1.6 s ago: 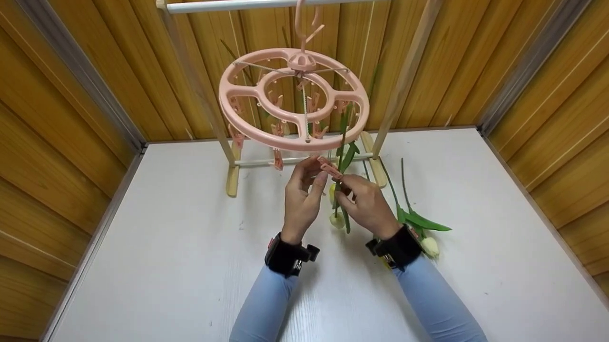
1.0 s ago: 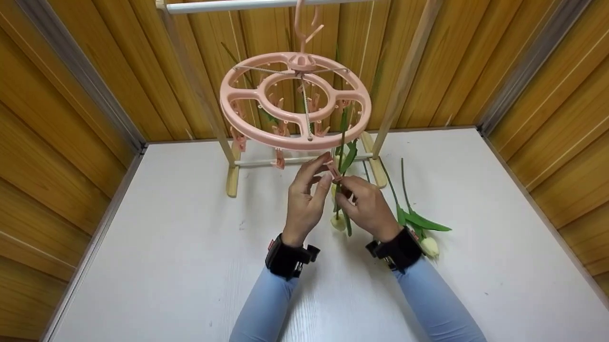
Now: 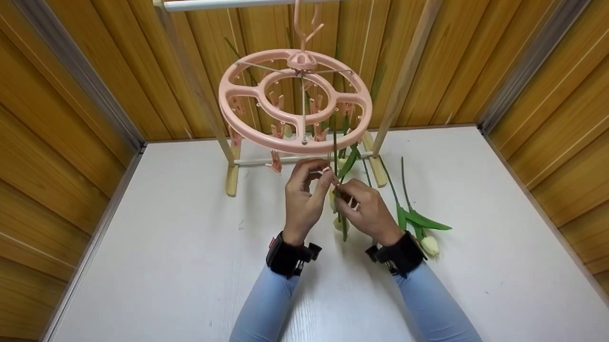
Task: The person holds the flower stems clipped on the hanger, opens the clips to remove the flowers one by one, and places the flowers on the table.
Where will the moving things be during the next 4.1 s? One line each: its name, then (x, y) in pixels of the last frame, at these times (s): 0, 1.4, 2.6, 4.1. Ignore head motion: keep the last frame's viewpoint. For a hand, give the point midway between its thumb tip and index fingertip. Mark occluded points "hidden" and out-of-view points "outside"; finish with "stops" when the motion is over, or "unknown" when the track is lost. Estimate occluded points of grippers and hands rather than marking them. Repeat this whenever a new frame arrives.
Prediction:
right hand: (340, 199) (347, 197) (346, 196) (350, 190)

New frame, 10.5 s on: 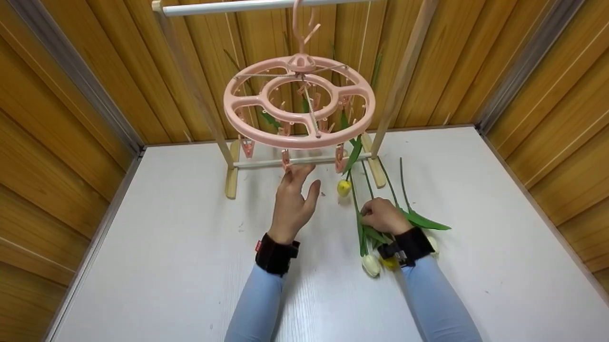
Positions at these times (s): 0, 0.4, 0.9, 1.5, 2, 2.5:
left hand: (323, 176) (323, 176) (324, 176) (328, 179) (341, 173) (348, 171)
right hand: (367, 221) (366, 221) (371, 216) (373, 203) (375, 179) (372, 154)

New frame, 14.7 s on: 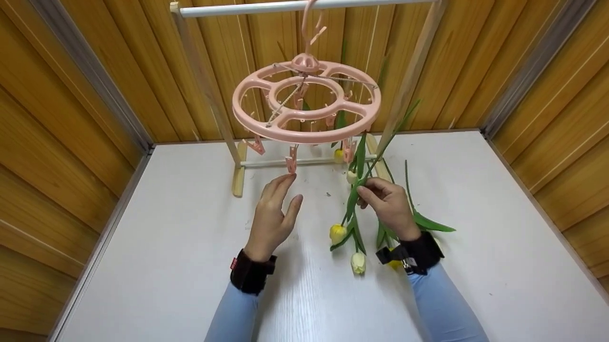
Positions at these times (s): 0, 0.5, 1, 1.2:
yellow tulip: (362, 181) (357, 189) (349, 194) (347, 196)
right hand: (363, 193) (359, 199) (352, 203) (349, 206)

